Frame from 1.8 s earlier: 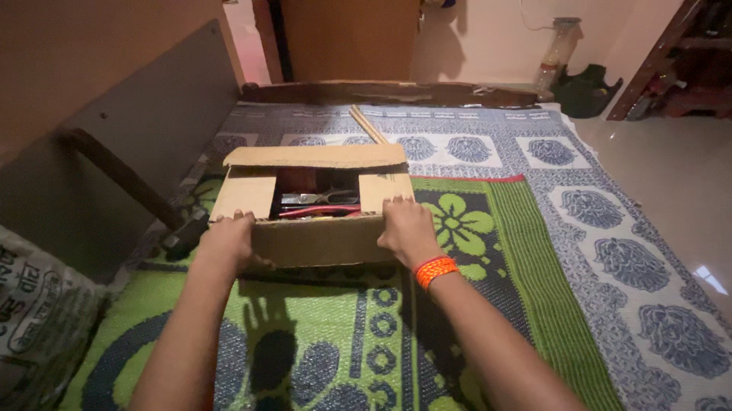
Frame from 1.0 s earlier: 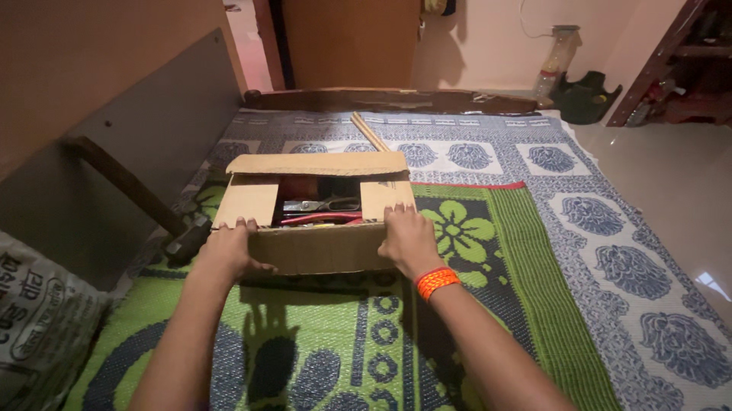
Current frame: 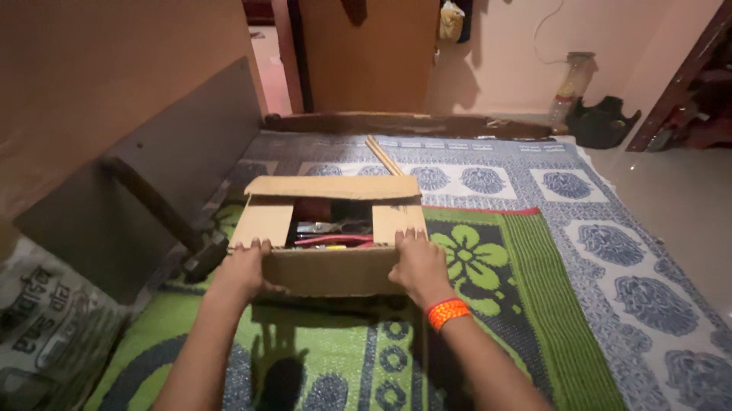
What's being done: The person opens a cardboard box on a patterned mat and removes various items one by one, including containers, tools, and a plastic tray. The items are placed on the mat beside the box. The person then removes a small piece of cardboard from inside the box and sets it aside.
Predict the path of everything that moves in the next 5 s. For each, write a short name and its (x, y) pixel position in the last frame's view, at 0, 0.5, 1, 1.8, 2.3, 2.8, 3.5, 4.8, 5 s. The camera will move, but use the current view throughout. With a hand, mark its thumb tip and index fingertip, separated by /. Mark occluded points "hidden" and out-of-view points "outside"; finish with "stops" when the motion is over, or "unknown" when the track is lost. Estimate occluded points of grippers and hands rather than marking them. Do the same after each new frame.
cardboard box: (332, 236) (329, 224) (342, 222) (340, 228) (335, 233) (335, 236) (337, 237) (336, 249) (336, 246)
left hand: (281, 295)/(265, 240) (272, 281)/(253, 231) (272, 277)/(250, 221) (276, 283)/(252, 228) (295, 297)/(260, 237) (288, 297)/(264, 237) (277, 295)/(269, 242) (321, 306)/(321, 305) (321, 295)/(311, 297)
right hand: (397, 272)/(402, 237) (390, 263)/(398, 221) (394, 264)/(404, 223) (401, 266)/(403, 228) (398, 267)/(401, 229) (402, 264)/(402, 231) (407, 265)/(405, 235) (423, 251)/(393, 223) (401, 259)/(391, 236)

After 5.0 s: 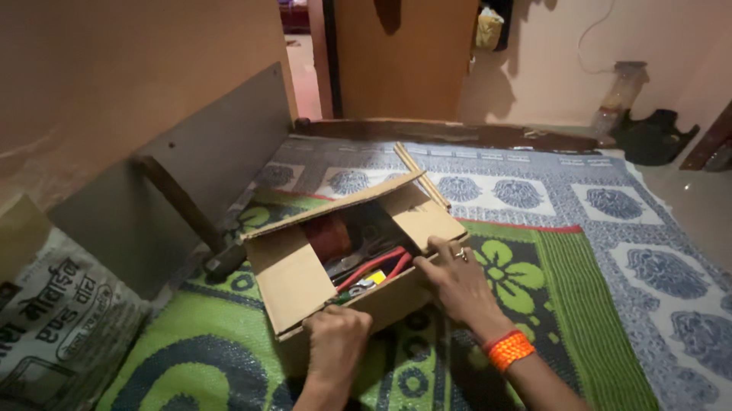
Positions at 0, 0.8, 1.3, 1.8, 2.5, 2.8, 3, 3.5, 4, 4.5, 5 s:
cardboard box: (357, 265) (359, 294) (348, 293) (361, 298) (349, 295) (346, 291) (355, 292) (364, 308) (356, 301) (365, 301) (362, 309)
left hand: (338, 318)/(328, 320) (288, 352)/(286, 326) (282, 365)/(221, 298) (273, 314)/(238, 336) (271, 270)/(237, 245) (275, 251)/(263, 215) (273, 259)/(269, 217) (274, 251)/(268, 229) (273, 256)/(265, 226) (273, 245)/(268, 226) (266, 270)/(259, 237)
right hand: (427, 283)/(417, 257) (399, 329)/(413, 317) (467, 282)/(483, 256) (476, 284)/(486, 308) (414, 256)/(413, 230) (408, 232)/(412, 192) (398, 225)/(407, 195) (411, 229)/(406, 219) (400, 239)/(419, 217) (403, 265)/(417, 215) (401, 263)/(408, 218)

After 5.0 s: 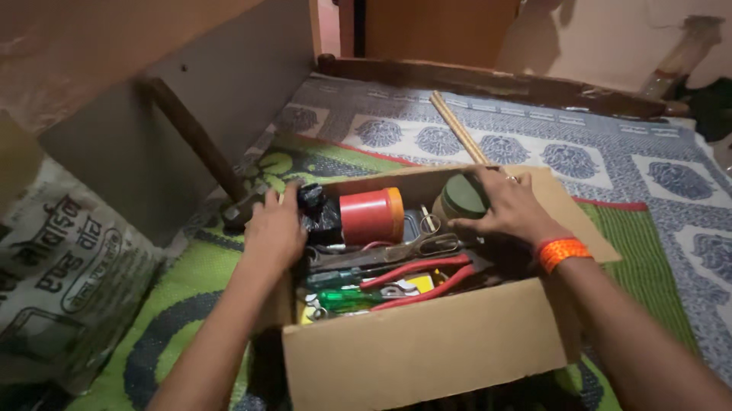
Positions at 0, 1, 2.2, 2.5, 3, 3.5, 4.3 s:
cardboard box: (406, 274) (420, 267) (413, 262) (409, 267) (412, 266) (418, 267) (412, 262)
jar with green lid: (460, 202) (395, 186) (632, 262) (643, 283) (681, 289) (652, 291) (652, 291)
red container with orange lid: (371, 217) (371, 217) (371, 217) (371, 217) (371, 217) (379, 259) (549, 263)
left hand: (298, 220)/(291, 182) (353, 221)/(333, 225) (341, 221)/(325, 240) (338, 224)/(323, 243) (339, 221)/(323, 244) (331, 213)/(317, 237) (334, 213)/(316, 236)
right hand: (455, 226)/(467, 175) (390, 209)/(395, 151) (625, 270)/(656, 238) (639, 294)/(677, 260) (612, 255)/(651, 221) (374, 297)/(394, 224) (540, 306)/(551, 232)

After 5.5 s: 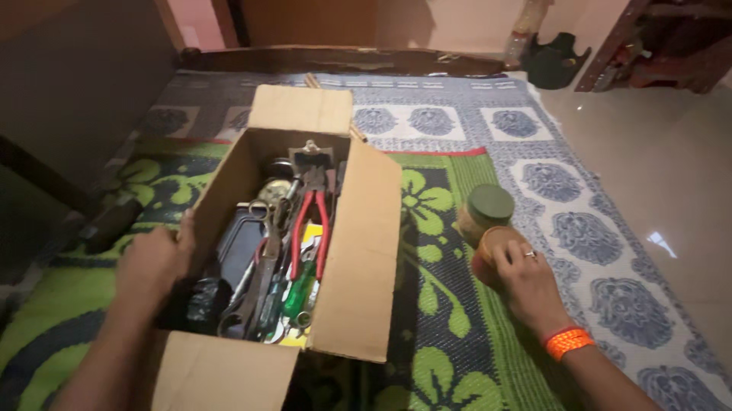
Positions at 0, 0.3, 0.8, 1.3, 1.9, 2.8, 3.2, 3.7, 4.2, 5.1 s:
cardboard box: (280, 240) (279, 241) (273, 244) (279, 239) (282, 242) (276, 245) (268, 247) (263, 244) (271, 240) (273, 238)
red-handled pliers: (311, 213) (311, 213) (311, 213) (308, 195) (294, 211) (309, 191) (414, 176) (441, 233) (432, 240) (400, 262)
long flat rusty metal file: hidden hidden hidden hidden hidden hidden (318, 217) (318, 217) (318, 217) (313, 199)
left hand: (187, 215)/(172, 246) (190, 217)/(173, 248) (178, 215)/(173, 247) (177, 213)/(177, 244) (178, 214)/(175, 245) (172, 219)/(167, 250) (178, 221)/(165, 254) (166, 217)/(159, 251) stops
right hand: (508, 275)/(498, 251) (476, 269)/(488, 250) (290, 239)/(305, 236) (292, 224)/(303, 216) (279, 219)/(295, 210) (313, 186)/(308, 192) (403, 179)/(420, 170) (430, 251)/(443, 242) (404, 193)/(413, 192) (298, 231)/(296, 225)

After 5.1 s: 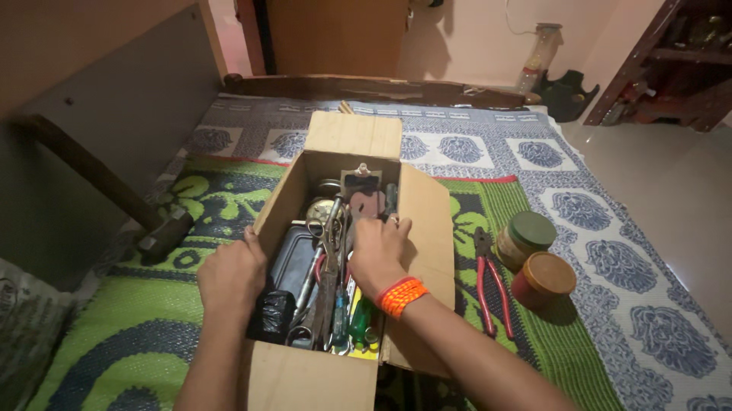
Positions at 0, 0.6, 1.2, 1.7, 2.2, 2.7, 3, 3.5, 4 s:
long flat rusty metal file: (382, 217) (481, 233) (488, 265) stops
blue-handled screwdriver: (340, 316) (340, 316) (340, 316) (340, 316) (340, 316) (342, 312) (424, 255) (518, 290) hidden
left hand: (250, 229)/(244, 264) (245, 231)/(242, 266) (244, 231)/(239, 263) (251, 229)/(238, 260) (253, 223)/(239, 255) (280, 223)/(270, 217) (431, 226)/(420, 222) (516, 290)/(498, 276) (506, 280)/(499, 284)
right hand: (366, 247)/(364, 241) (485, 224)/(514, 233) (509, 278)/(518, 271) (399, 243)/(400, 240) (337, 264)/(351, 258) (339, 253)/(344, 258) (433, 205)/(429, 215) (512, 267)/(510, 270) (504, 269)/(505, 264)

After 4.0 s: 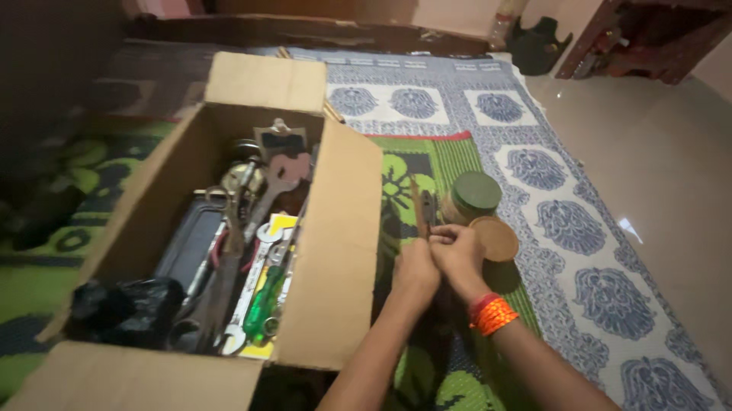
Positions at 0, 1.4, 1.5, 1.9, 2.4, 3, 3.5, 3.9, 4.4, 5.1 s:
green-handled screwdriver: (263, 306) (265, 264) (256, 257) (246, 267) (395, 240) (435, 295) (424, 308) stops
steel ring spanner: (280, 291) (292, 252) (290, 254) (305, 254) (412, 227) (438, 239) (427, 246) (417, 254) stops
left hand: (433, 248)/(428, 253) (276, 278)/(254, 264) (270, 270)/(243, 257) (265, 262)/(237, 255) (407, 240)/(396, 222) (439, 296)/(424, 293) (334, 223)/(333, 232) (268, 273)/(239, 264) (237, 270)/(240, 262) (224, 263)/(229, 261)
right hand: (434, 237)/(436, 231) (264, 226)/(277, 234) (270, 223)/(289, 230) (268, 227)/(277, 238) (387, 202)/(388, 208) (437, 248)/(449, 243) (364, 198)/(373, 194) (262, 240)/(274, 241) (264, 240)/(281, 233) (248, 235)/(268, 232)

